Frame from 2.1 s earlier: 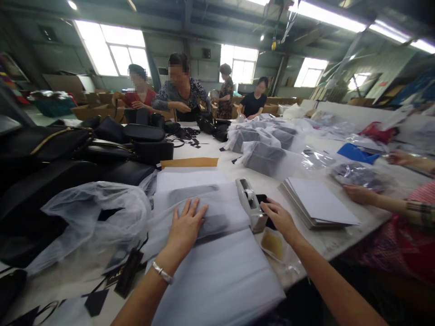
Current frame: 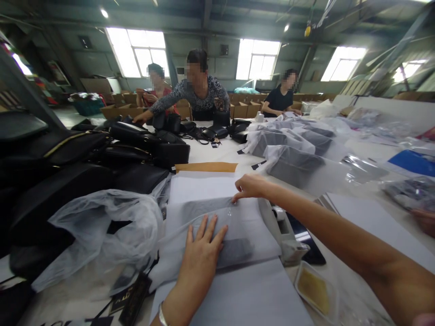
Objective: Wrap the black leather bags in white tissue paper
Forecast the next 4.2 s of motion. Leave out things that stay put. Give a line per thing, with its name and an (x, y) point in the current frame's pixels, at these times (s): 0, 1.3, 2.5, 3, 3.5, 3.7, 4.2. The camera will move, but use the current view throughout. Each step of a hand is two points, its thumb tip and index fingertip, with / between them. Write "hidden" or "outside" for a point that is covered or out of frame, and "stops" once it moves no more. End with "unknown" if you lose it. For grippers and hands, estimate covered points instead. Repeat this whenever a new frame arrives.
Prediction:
black leather bag: (217, 232) (217, 232) (217, 232) (217, 232) (213, 230) (210, 229) (210, 189)
large white tissue sheet: (219, 232) (216, 237) (208, 237) (208, 237) (216, 232) (215, 232) (210, 190)
strip of clear tape: hidden (308, 258) (192, 216) (196, 209) hidden hidden hidden
left hand: (216, 241)/(227, 227) (219, 243)/(226, 227) (191, 226)/(185, 201) (189, 225)/(188, 202) (218, 219)/(216, 201) (211, 210)/(210, 197) (187, 187)/(181, 176)
right hand: (236, 199)/(243, 193) (310, 268)/(306, 270) (194, 221)/(199, 216) (200, 204)/(210, 196) (230, 270)/(218, 243) (234, 249)/(218, 237) (233, 184)/(232, 167)

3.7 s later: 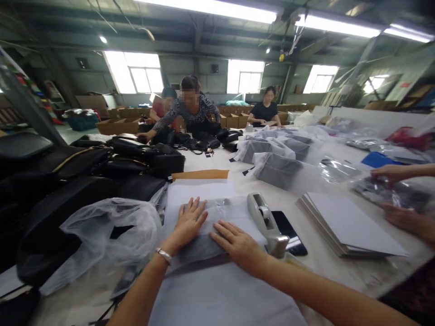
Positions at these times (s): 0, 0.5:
black leather bag: (204, 230) (202, 194)
large white tissue sheet: (207, 230) (202, 193)
left hand: (203, 210)/(203, 200) (181, 192)/(176, 182)
right hand: (224, 244)/(210, 234) (222, 188)/(220, 172)

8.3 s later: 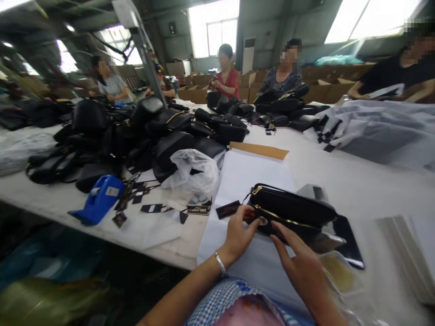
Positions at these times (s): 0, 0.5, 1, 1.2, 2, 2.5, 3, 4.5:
small white tissue piece: (162, 228) (163, 233) (221, 245) (259, 253) (260, 220) (258, 225) (256, 234) (251, 233)
left hand: (261, 221)/(255, 212) (186, 237)/(185, 222) unknown
right hand: (277, 238)/(275, 224) (257, 230)/(257, 221) (262, 255)/(265, 229) (259, 262)/(255, 239) (268, 224)/(258, 220) (263, 220)/(256, 217) (273, 228)/(262, 225) (256, 219)/(252, 235)

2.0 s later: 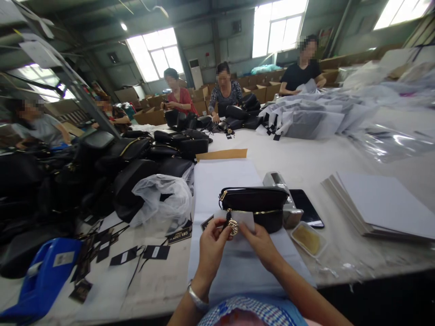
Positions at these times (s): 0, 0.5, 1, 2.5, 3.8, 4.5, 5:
small white tissue piece: (237, 222) (236, 227) (236, 237) (231, 238) (228, 236) stops
strip of clear tape: hidden hidden hidden hidden (289, 194) (307, 223) (233, 231)
left hand: (232, 226)/(227, 221) (217, 221)/(216, 219) (232, 226)/(233, 233) (223, 243)/(225, 218) (233, 236)/(234, 240) stops
right hand: (241, 224)/(235, 223) (235, 222)/(232, 220) (245, 226)/(238, 226) (229, 223)/(231, 241) (291, 200)/(289, 202) (304, 224)/(305, 228) (234, 230)/(236, 236)

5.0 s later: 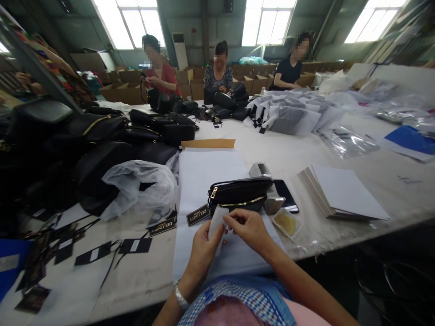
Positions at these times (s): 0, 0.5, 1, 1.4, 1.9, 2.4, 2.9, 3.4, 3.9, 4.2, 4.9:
small white tissue piece: (217, 225) (218, 228) (219, 231) (219, 233) (219, 229) (218, 228) (218, 229) (220, 229) (217, 231) stops
strip of clear tape: hidden hidden hidden hidden (272, 183) (280, 189) (285, 206) (247, 230) (219, 219) (222, 229) (223, 241)
left hand: (224, 225)/(224, 228) (222, 227)/(225, 228) (225, 228)/(226, 232) (226, 230)/(227, 233) (225, 228)/(226, 232) (225, 227)/(225, 229) (225, 227)/(225, 230) (225, 226)/(225, 230) (227, 239)/(225, 228) (226, 244)/(222, 229) (221, 244)/(220, 234)
right hand: (225, 218)/(226, 225) (230, 220)/(221, 219) (225, 220)/(220, 224) (243, 213)/(239, 219) (276, 188)/(274, 190) (286, 196)/(283, 194) (282, 207)/(279, 211) (251, 229)/(249, 222) (223, 219)/(219, 212) (227, 227)/(223, 225) (226, 239)/(221, 243)

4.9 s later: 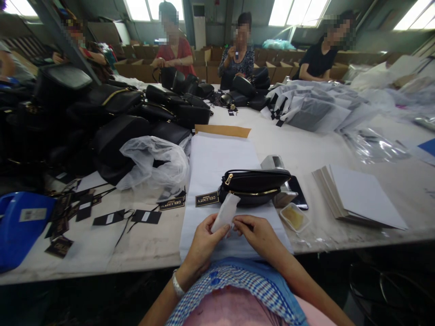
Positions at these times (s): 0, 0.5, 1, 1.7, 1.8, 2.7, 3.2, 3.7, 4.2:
black leather bag: (254, 187) (254, 187) (254, 187) (254, 189) (254, 189) (226, 175) (233, 175) (229, 175) (228, 177)
small white tissue piece: (226, 214) (228, 216) (226, 214) (223, 207) (221, 207) hidden hidden (187, 195) (187, 195)
left hand: (230, 225)/(228, 217) (234, 226)/(223, 205) (233, 225)/(216, 199) (224, 210)/(220, 183) (219, 213)/(219, 187) (191, 194)/(203, 181) (227, 185)/(225, 169) (225, 186)/(227, 172) (221, 188)/(226, 172)
right hand: (235, 222)/(229, 224) (234, 221)/(229, 215) (226, 218)/(223, 211) (272, 187)/(265, 165) (274, 189)/(263, 172) (252, 187)/(237, 180) (285, 206)/(281, 198) (290, 180)/(288, 177) (230, 141)/(231, 138)

